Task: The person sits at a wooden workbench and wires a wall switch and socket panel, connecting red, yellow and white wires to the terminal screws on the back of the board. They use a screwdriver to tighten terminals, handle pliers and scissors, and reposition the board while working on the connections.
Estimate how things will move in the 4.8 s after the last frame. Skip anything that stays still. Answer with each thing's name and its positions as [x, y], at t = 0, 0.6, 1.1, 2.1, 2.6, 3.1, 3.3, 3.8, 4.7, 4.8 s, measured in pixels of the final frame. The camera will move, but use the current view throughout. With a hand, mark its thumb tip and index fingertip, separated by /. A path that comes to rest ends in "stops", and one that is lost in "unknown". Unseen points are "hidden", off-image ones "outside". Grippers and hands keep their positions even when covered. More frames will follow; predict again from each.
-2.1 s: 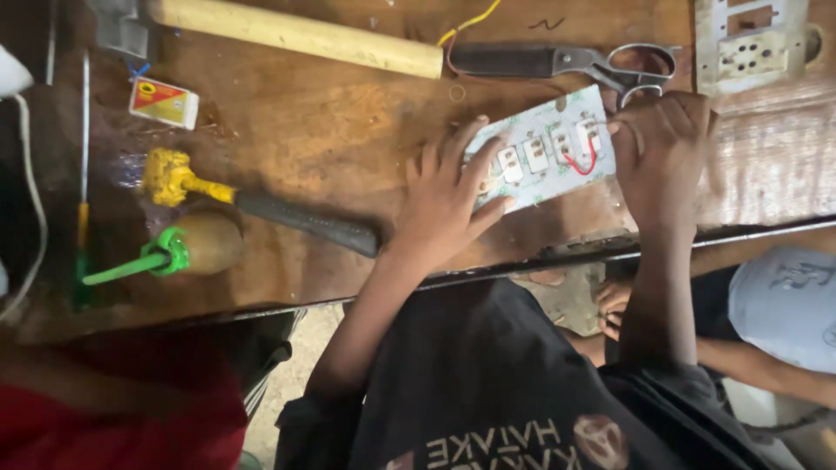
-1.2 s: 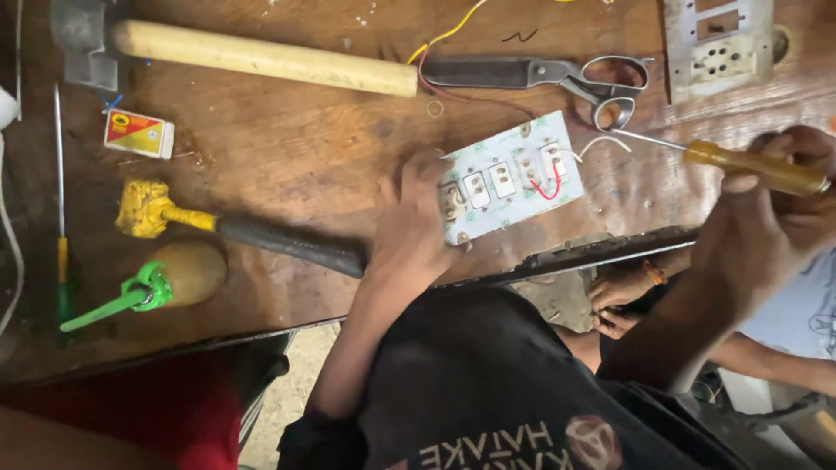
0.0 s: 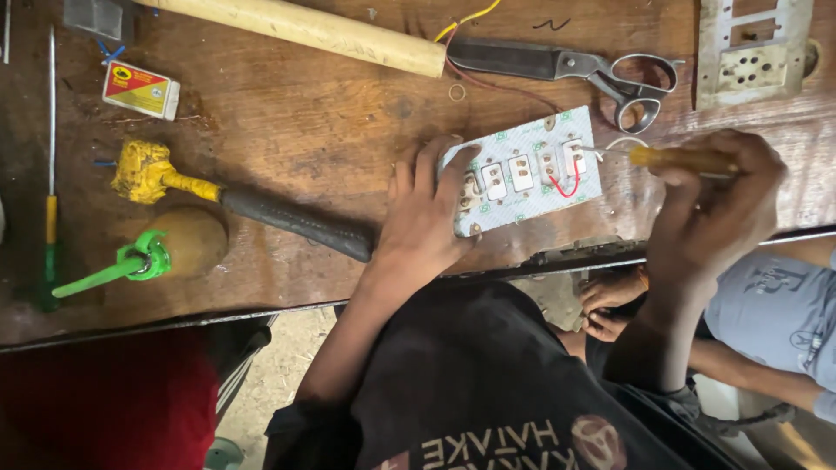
white switch and socket board: [520, 172] [520, 172] [516, 174] [503, 187] [496, 179] [495, 173] [497, 168] [513, 177] [538, 170] [536, 172]
yellow-handled screwdriver: [656, 158] [635, 158] [635, 166] [649, 151] [677, 146] [698, 142] [712, 142] [705, 136] [686, 117] [686, 117]
short white wire: [623, 140] [623, 140] [623, 140] [623, 140] [623, 140] [623, 140] [623, 140] [623, 140] [606, 149] [605, 149]
left hand: [472, 241]/[471, 145] [465, 238]/[472, 148] [468, 243]/[472, 152] [459, 232]/[473, 158] [456, 213]/[472, 154] [459, 219]/[471, 157] [450, 215]/[473, 157] [467, 239]/[479, 162] [482, 239]/[494, 152] [478, 240]/[490, 153]
right hand: [681, 149]/[717, 142] [626, 175]/[677, 154] [624, 182]/[667, 173] [676, 162]/[661, 142] unknown

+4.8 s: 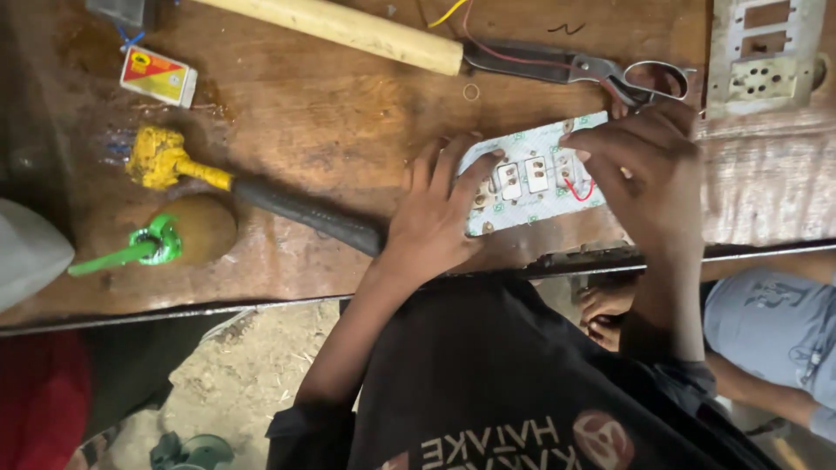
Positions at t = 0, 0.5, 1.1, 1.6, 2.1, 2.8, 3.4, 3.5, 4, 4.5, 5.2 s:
white switch and socket board: [537, 174] [532, 174] [532, 174] [519, 160] [530, 147] [515, 139] [508, 142] [503, 145] [511, 140] [502, 148] [510, 154]
short white wire: [605, 150] [594, 157] [596, 176] [599, 148] [604, 124] [594, 151] [589, 133] [586, 138] [591, 137] [582, 145] [592, 155]
left hand: [478, 241]/[494, 153] [502, 238]/[478, 148] [503, 239]/[482, 152] [450, 224]/[470, 137] [475, 193]/[477, 80] [455, 197]/[468, 78] [461, 191]/[465, 86] [459, 190]/[463, 88] [459, 191]/[466, 100] [453, 199]/[470, 108] [461, 204]/[467, 98]
right hand: [586, 149]/[581, 140] [593, 153]/[580, 146] [568, 174]/[571, 168] [608, 140]/[621, 127] [601, 128]/[602, 123] [569, 138]/[564, 135] [555, 131]/[554, 121] [554, 131]/[554, 121] [561, 129]/[557, 120] [558, 136]/[555, 128] [569, 140]/[568, 132]

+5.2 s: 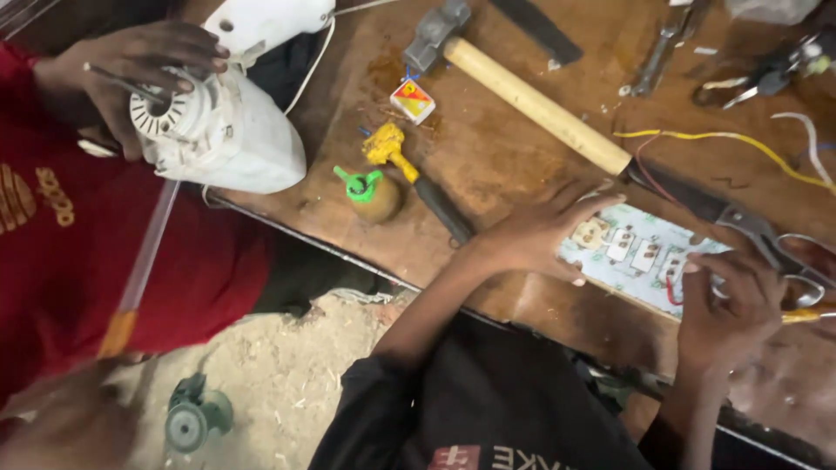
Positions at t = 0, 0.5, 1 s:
short white wire: [717, 285] [734, 293] hidden
left hand: [576, 280]/[619, 195] [632, 419]/[648, 401] [611, 331]/[622, 321]
right hand: [698, 268]/[699, 259] [708, 269]/[726, 263] [694, 274]/[700, 263]

